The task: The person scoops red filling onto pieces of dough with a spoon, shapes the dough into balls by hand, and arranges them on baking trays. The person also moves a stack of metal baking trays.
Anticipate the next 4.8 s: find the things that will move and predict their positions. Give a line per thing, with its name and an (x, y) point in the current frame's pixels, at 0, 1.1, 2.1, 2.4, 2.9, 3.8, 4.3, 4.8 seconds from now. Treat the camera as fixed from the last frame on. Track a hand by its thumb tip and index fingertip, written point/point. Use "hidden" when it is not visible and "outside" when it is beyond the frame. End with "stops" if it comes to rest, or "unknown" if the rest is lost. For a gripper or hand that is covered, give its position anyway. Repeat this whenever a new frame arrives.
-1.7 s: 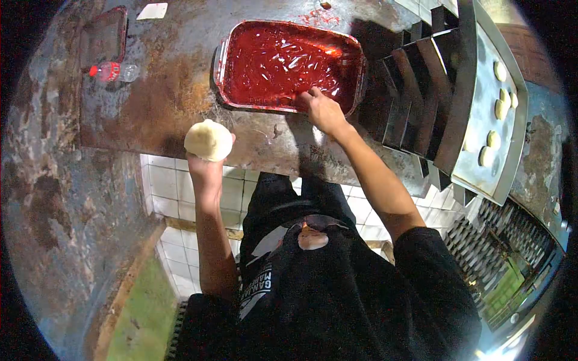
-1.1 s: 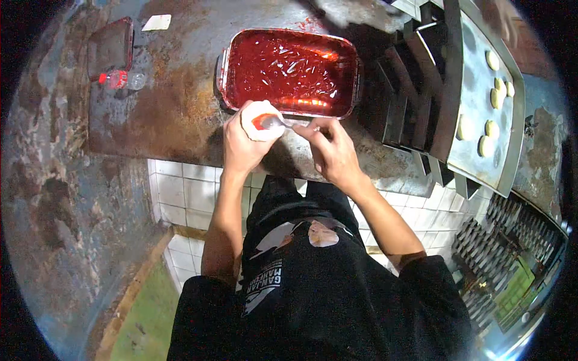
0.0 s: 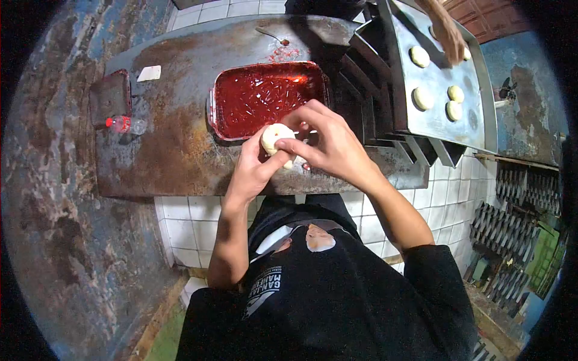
pale dough ball: (278, 141) (281, 143) (463, 137) (482, 141) (497, 153) (480, 118) (478, 118) (475, 117)
pale dough ball: (455, 94) (455, 94) (455, 94) (455, 94) (455, 94) (455, 94) (453, 93) (428, 91)
left hand: (291, 149)/(289, 130) (271, 123)/(280, 112) (502, 147)/(492, 123) (512, 155)/(513, 133) (518, 167)/(522, 150) (481, 126)/(480, 90) (456, 113)/(454, 88) (432, 64)/(437, 78)
right hand: (287, 138)/(290, 124) (286, 151)/(278, 114) (482, 139)/(460, 108) (495, 150)/(475, 123) (506, 160)/(502, 142) (485, 129)/(482, 112) (472, 102)/(465, 89) (450, 102)/(444, 85)

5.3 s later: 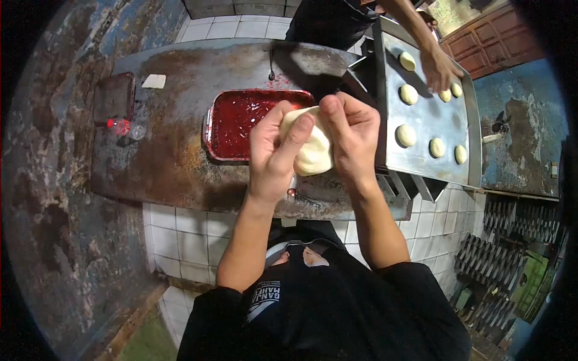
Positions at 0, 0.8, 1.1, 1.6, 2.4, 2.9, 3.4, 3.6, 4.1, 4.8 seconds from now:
metal spoon: (297, 195) (292, 194) (265, 148) (262, 150) (243, 164) (296, 195) stops
pale dough ball: (310, 142) (213, 186) (199, 193) (199, 189) (231, 167) (255, 173) (272, 177) (268, 175) (266, 167) (347, 167)
left hand: (294, 112)/(306, 122) (214, 188)/(205, 177) (205, 192)/(193, 183) (214, 184)/(202, 177) (246, 168)/(237, 157) (263, 177)/(257, 166) (279, 187)/(280, 167) (268, 172)/(274, 164) (270, 164)/(274, 154) (373, 170)/(371, 140)
right hand: (322, 97)/(320, 120) (301, 196)/(296, 189) (278, 155)/(270, 145) (273, 148)/(266, 141) (268, 172)/(251, 161) (296, 191)/(301, 173) (283, 178)/(280, 162) (273, 190)/(274, 143) (276, 179)/(275, 134) (346, 174)/(349, 139)

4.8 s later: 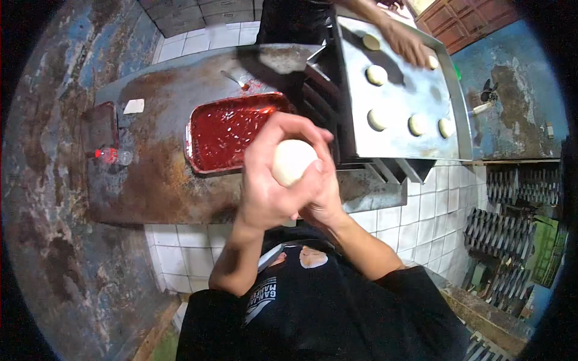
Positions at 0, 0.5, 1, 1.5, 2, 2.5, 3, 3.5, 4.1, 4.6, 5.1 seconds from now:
metal spoon: (283, 196) (283, 196) (283, 196) (283, 196) (283, 196) (283, 196) (283, 196) (283, 196) (283, 196) (281, 189) (279, 180)
pale dough ball: (294, 163) (396, 144) (451, 91) (449, 91) (446, 91) (446, 91) (446, 91) (446, 91) hidden hidden hidden
pale dough ball: hidden hidden hidden hidden hidden hidden (425, 109) (402, 101) (388, 121) (262, 180) (227, 191)
left hand: (318, 162)/(310, 130) (396, 136)/(400, 105) (437, 141)/(438, 105) (427, 147)/(431, 124) (421, 193)/(420, 177) (436, 190)/(434, 180) (421, 167)/(417, 155) (412, 79)/(411, 85) (374, 90)/(373, 113) (275, 167)/(271, 158) (227, 194)/(228, 183)
right hand: (295, 171)/(298, 133) (429, 171)/(427, 131) (449, 93)/(448, 83) (433, 81)/(433, 68) (499, 133)/(490, 131) (467, 171)/(463, 175) (441, 152)/(438, 134) (402, 105)/(399, 97) (380, 125)/(377, 113) (259, 154)/(264, 157) (282, 180)/(281, 174)

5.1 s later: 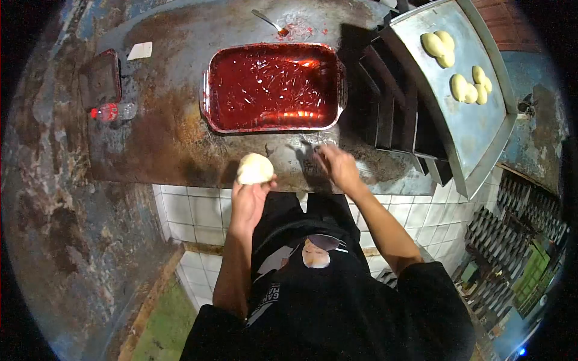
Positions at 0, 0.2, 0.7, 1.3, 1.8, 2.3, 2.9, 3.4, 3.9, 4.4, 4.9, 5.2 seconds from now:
metal spoon: (318, 155) (303, 117) (282, 116) (255, 142) (325, 178) stops
pale dough ball: (256, 169) (235, 160) (213, 155) (239, 146) (269, 161) (295, 190) (279, 186) (266, 188) (281, 220) (272, 193) (282, 182) (355, 195)
left hand: (255, 171)/(257, 156) (235, 163)/(235, 149) (217, 168)/(216, 148) (199, 150)/(239, 134) (225, 154)/(266, 150) (248, 184)/(298, 171) (286, 193)/(288, 167) (260, 208)/(281, 174) (246, 246)/(295, 175) (274, 216)/(272, 160) (283, 198)/(246, 143) (428, 254)/(442, 213)
right hand: (321, 155)/(321, 148) (311, 126)/(301, 113) (295, 116)/(288, 112) (283, 152)/(270, 140) (325, 172)/(330, 151) (305, 208)/(302, 176) (297, 240)/(271, 172) (297, 237)/(289, 171) (293, 250)/(293, 220) (282, 264)/(266, 185) (311, 207)/(298, 184) (372, 207)/(376, 161)

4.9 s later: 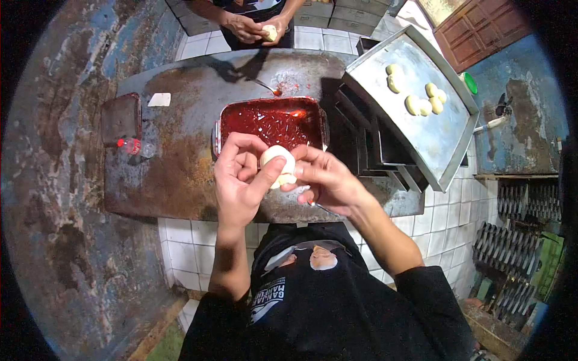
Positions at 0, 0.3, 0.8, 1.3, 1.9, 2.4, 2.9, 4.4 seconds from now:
metal spoon: (320, 207) (320, 207) (320, 207) (320, 207) hidden hidden hidden (294, 150)
pale dough ball: (278, 166) (319, 163) (407, 181) (442, 155) (432, 148) stops
pale dough ball: (424, 107) (424, 107) (424, 107) (424, 107) (424, 107) (444, 128) (398, 110) (236, 181)
left hand: (278, 161)/(258, 134) (362, 166)/(355, 137) (459, 185)/(459, 143) (456, 159)/(454, 127) (430, 129)/(431, 109) (426, 108)/(422, 98) (387, 82)/(395, 103) (243, 181)/(238, 175)
right hand: (294, 167)/(287, 159) (328, 159)/(327, 138) (431, 179)/(426, 163) (458, 154)/(459, 138) (441, 123)/(437, 106) (454, 129)/(447, 122) (397, 101)/(396, 102) (304, 154)/(299, 147)

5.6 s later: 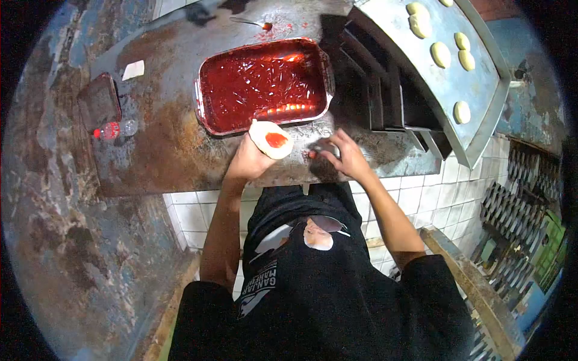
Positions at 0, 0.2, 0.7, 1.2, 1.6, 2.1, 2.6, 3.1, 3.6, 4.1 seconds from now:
pale dough ball: (271, 140) (300, 152) (299, 136) (289, 143) (300, 153) (404, 132) (516, 179) (500, 117) (494, 93) hidden
left hand: (284, 148)/(276, 131) (311, 169)/(309, 137) (308, 143)/(310, 119) (282, 141)/(293, 120) (301, 136)/(303, 118) (441, 118)/(429, 84) (528, 189)/(538, 156) (490, 117)/(495, 86) (489, 100)/(493, 59) (457, 62)/(453, 42)
right hand: (324, 157)/(325, 133) (308, 174)/(295, 122) (309, 157)/(302, 113) (304, 154)/(293, 128) (302, 177)/(291, 110) (410, 143)/(394, 112) (506, 177)/(509, 143) (508, 145)/(512, 110) (492, 97)/(492, 82) (475, 73)/(471, 52)

